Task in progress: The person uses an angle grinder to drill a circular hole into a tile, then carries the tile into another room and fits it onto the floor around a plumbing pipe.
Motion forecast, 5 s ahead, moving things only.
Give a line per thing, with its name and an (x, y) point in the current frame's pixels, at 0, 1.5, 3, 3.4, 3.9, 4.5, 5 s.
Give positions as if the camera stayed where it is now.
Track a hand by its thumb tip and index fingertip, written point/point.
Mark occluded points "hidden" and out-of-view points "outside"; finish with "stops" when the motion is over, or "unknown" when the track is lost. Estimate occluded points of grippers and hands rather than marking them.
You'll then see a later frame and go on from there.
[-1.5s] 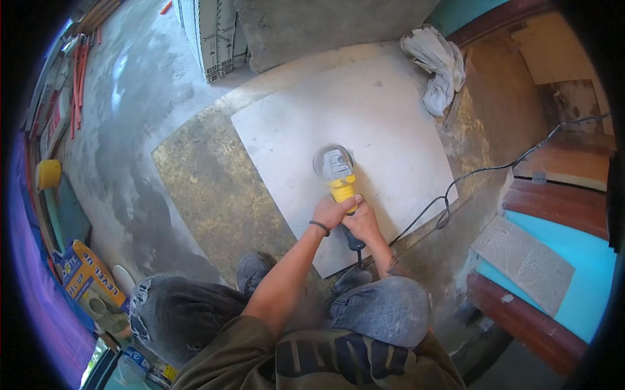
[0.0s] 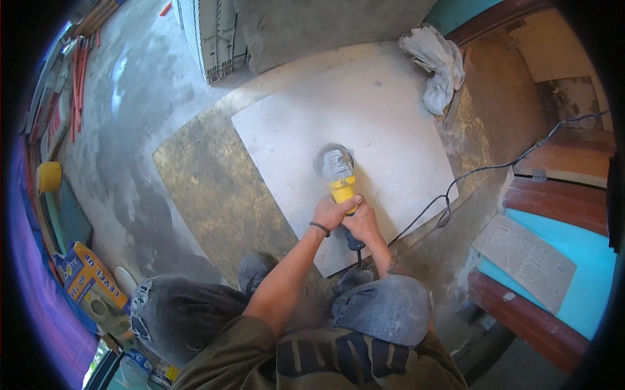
yellow angle grinder: (342, 190) (341, 189) (339, 187) (376, 193) (338, 190) stops
left hand: (356, 197)/(351, 199) (355, 197)/(351, 198) (354, 198)/(349, 201) (391, 205)/(380, 199) (355, 201)/(351, 199) stops
right hand: (338, 213)/(349, 200) (336, 212)/(348, 200) (335, 214)/(347, 201) (366, 215)/(374, 201) (338, 215)/(348, 201) (340, 213)/(351, 201) (342, 215)/(354, 202)

